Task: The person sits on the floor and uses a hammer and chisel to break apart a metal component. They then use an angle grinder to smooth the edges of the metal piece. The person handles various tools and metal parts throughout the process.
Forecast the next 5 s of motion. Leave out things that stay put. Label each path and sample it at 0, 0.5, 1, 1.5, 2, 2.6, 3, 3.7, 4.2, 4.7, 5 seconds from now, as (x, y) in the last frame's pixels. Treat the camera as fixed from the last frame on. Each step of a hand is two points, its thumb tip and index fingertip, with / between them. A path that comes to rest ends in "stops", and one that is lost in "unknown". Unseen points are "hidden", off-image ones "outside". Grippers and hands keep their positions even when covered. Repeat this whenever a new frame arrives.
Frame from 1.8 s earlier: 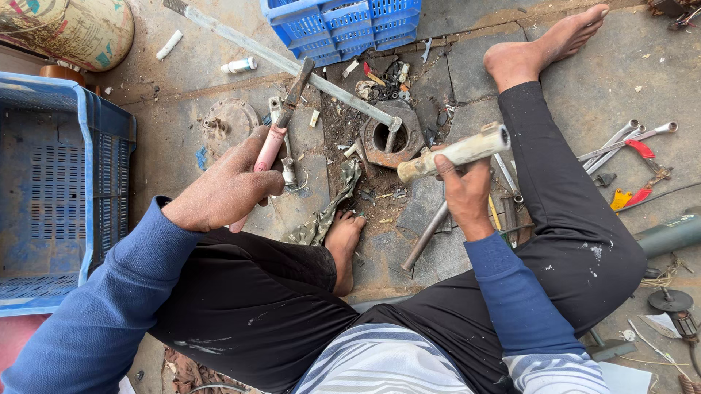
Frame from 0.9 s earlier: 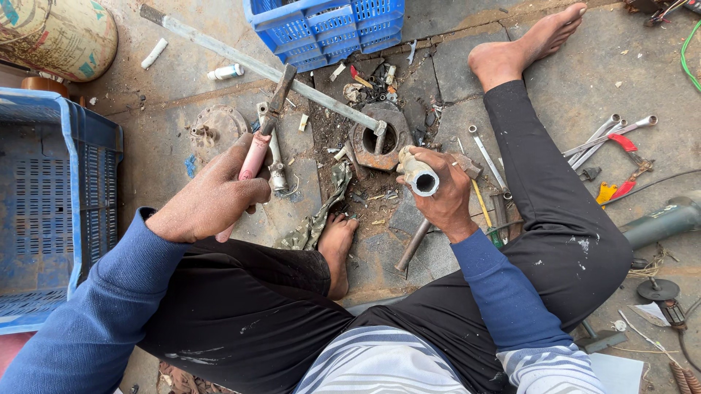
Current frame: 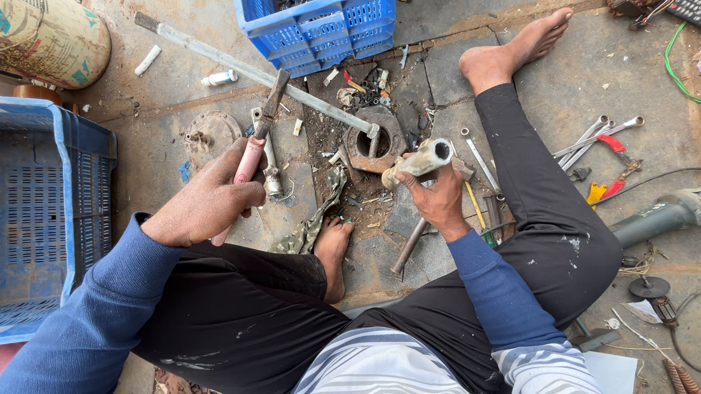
pink-handled pliers: (256, 144) (256, 146) (296, 167) (370, 167) (414, 101) (346, 157) (356, 181) (369, 170) (348, 177) (350, 192) (351, 191)
off-white metal tube: (419, 163) (422, 158) (417, 152) (502, 128) (515, 130) (425, 156) (417, 169) (418, 164) (426, 158) (436, 153) (430, 156)
long steel rod: (259, 74) (258, 76) (311, 110) (392, 146) (438, 119) (449, 110) stops
left hand: (264, 194)/(267, 159) (265, 195)/(265, 169) (293, 202)/(288, 170) (358, 180)/(350, 179) (399, 123)/(394, 122) (338, 170)/(324, 154) (358, 190)/(333, 166) (371, 179)/(334, 155) (342, 194)/(324, 172) (332, 221)/(339, 205) (349, 209)/(329, 188)
right hand: (399, 175)/(416, 154) (415, 156)/(420, 154) (407, 172)/(423, 140) (478, 140)/(504, 122) (490, 145)/(512, 125) (427, 174)/(426, 136) (423, 184)/(413, 147) (415, 173)/(415, 144) (421, 168)/(421, 145) (435, 164)/(423, 141) (430, 165)/(413, 145)

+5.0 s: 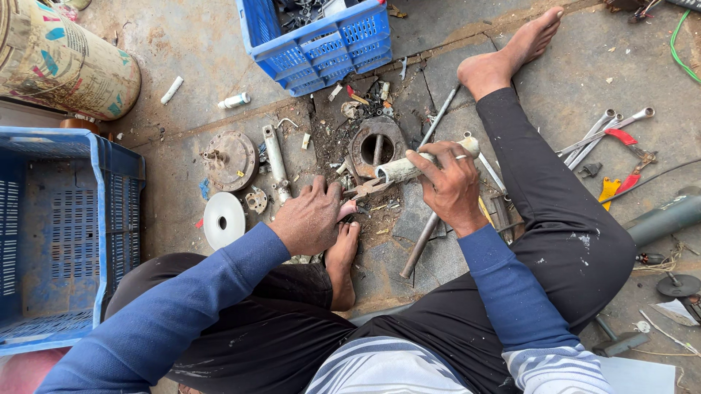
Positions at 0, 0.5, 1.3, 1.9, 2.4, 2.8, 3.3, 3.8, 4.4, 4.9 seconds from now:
pink-handled pliers: (353, 198) (346, 204) (365, 207) (379, 209) (345, 193) (302, 167) (310, 171) (312, 161) (310, 156) (330, 159)
off-white metal tube: (425, 162) (420, 169) (439, 160) (443, 183) (448, 157) (399, 160) (393, 191) (386, 180) (383, 176) (382, 176)
left hand: (351, 215)/(332, 196) (346, 228)/(325, 202) (370, 216)/(364, 206) (376, 215)/(380, 197) (346, 198)/(338, 194) (296, 172)/(285, 163) (309, 176)/(296, 167) (308, 164)/(297, 154) (300, 166)/(294, 156) (332, 165)/(306, 163)
right hand: (426, 171)/(408, 153) (422, 177)/(395, 162) (453, 162)/(462, 125) (442, 197)/(453, 155) (471, 147)/(497, 108) (441, 162)/(442, 139) (407, 222)/(407, 189) (395, 204)/(397, 176) (394, 203)/(393, 178) (389, 201)/(396, 176)

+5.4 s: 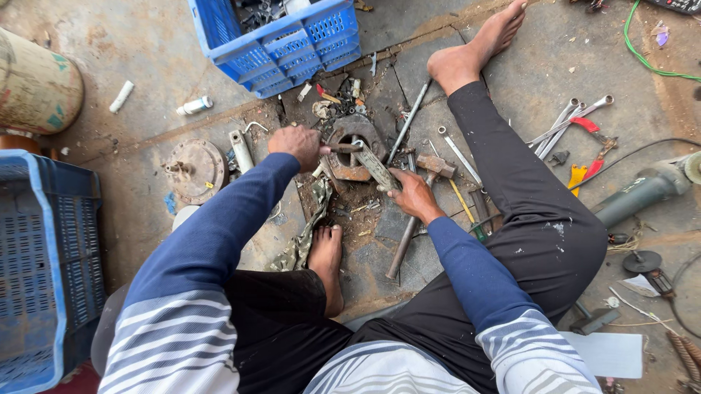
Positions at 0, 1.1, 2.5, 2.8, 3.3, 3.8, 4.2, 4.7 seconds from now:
pink-handled pliers: (328, 149) (298, 169) (333, 179) (335, 171) (272, 177) (266, 176) (268, 178) (270, 182)
off-white metal tube: (376, 167) (394, 156) (369, 197) (381, 184) (396, 191) (390, 167) (394, 165) (384, 168)
left hand: (330, 154)/(306, 154) (281, 174)/(274, 164) (373, 206)/(354, 186) (364, 196)/(356, 188) (271, 206)/(275, 195) (268, 205)/(267, 190) (266, 205)/(268, 193) (266, 202)/(265, 198)
right hand: (388, 193)/(390, 168) (400, 169)/(405, 151) (381, 191)/(384, 162) (369, 215)/(388, 159) (374, 202)/(398, 159) (388, 192)/(399, 155) (397, 189)/(408, 163) (388, 189)/(397, 164)

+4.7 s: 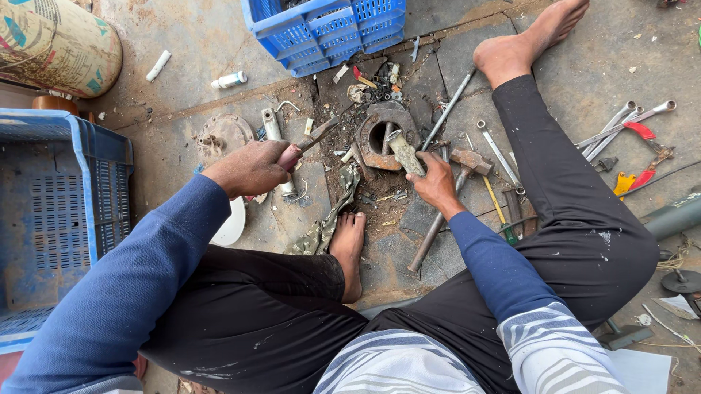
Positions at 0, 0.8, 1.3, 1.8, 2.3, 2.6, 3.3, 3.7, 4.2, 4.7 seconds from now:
off-white metal tube: (406, 154) (405, 155) (401, 156) (401, 157) (411, 168) stops
metal-handled hammer: (444, 211) (444, 211) (444, 211) (444, 211) (444, 211) (439, 208) (467, 192) (489, 182) (510, 174) (510, 174)
dark steel chisel: (445, 155) (445, 155) (445, 155) (445, 155) (445, 155) (445, 155) (445, 155) (445, 155) (452, 161) (483, 148)
left hand: (288, 172)/(287, 169) (292, 168)/(285, 169) (298, 156)/(285, 169) (303, 153)/(288, 164) (302, 152)/(292, 160) (304, 151)/(291, 162) (299, 162)/(291, 159) stops
right hand: (407, 178)/(418, 154) (408, 177)/(420, 152) (404, 178)/(417, 156) (400, 181)/(418, 161) (437, 188)/(464, 189) (438, 191)/(457, 193) (483, 162)/(495, 165) (499, 144)/(518, 144) (433, 181)/(438, 161) (479, 168)/(478, 156)

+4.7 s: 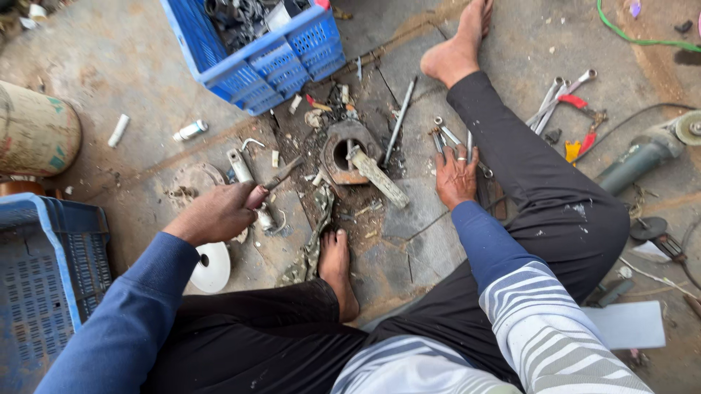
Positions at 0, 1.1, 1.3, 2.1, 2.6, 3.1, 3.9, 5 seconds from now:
pink-handled pliers: (263, 190) (289, 217) (295, 218) stops
dark steel chisel: (439, 148) (469, 148) stops
camouflage rag: (312, 239) (312, 239) (312, 239) (312, 239) (317, 237) (319, 236) (361, 203) (406, 197)
left hand: (263, 192)/(252, 201) (319, 204)/(296, 203) (424, 229)/(422, 220) outside (268, 185)/(276, 187) (311, 226)/(303, 216) (332, 175)/(331, 161) (395, 209)/(390, 195)
right hand: (445, 165)/(442, 154) (417, 153)/(427, 140) (434, 93)/(444, 87) unknown

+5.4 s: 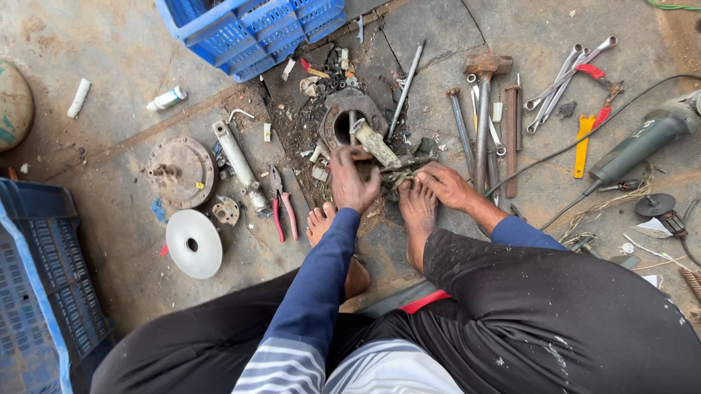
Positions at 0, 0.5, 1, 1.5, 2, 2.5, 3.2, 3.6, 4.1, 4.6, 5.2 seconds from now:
green angle grinder: (646, 139) (646, 139) (646, 139) (646, 139) (646, 139) (646, 139) (646, 139) (646, 139) (656, 121) (692, 85) (476, 120)
left hand: (377, 166)/(359, 148) (379, 139)/(366, 109) (375, 135)/(365, 107) (371, 135)/(362, 108) (367, 133)/(354, 109) (369, 134)/(357, 112) (375, 141)/(365, 116) (374, 138)/(364, 114) (363, 142)/(351, 112) (385, 151)/(375, 125) (480, 194)/(461, 164)
right hand: (422, 173)/(418, 176) (419, 173)/(421, 173) (421, 169)/(423, 179) (437, 179)/(433, 150) (437, 117)/(434, 93) (430, 145)/(430, 123) (410, 181)/(413, 168) (414, 174)/(416, 156) (612, 133)/(667, 143) (642, 113)/(654, 116) (471, 145)/(464, 121)

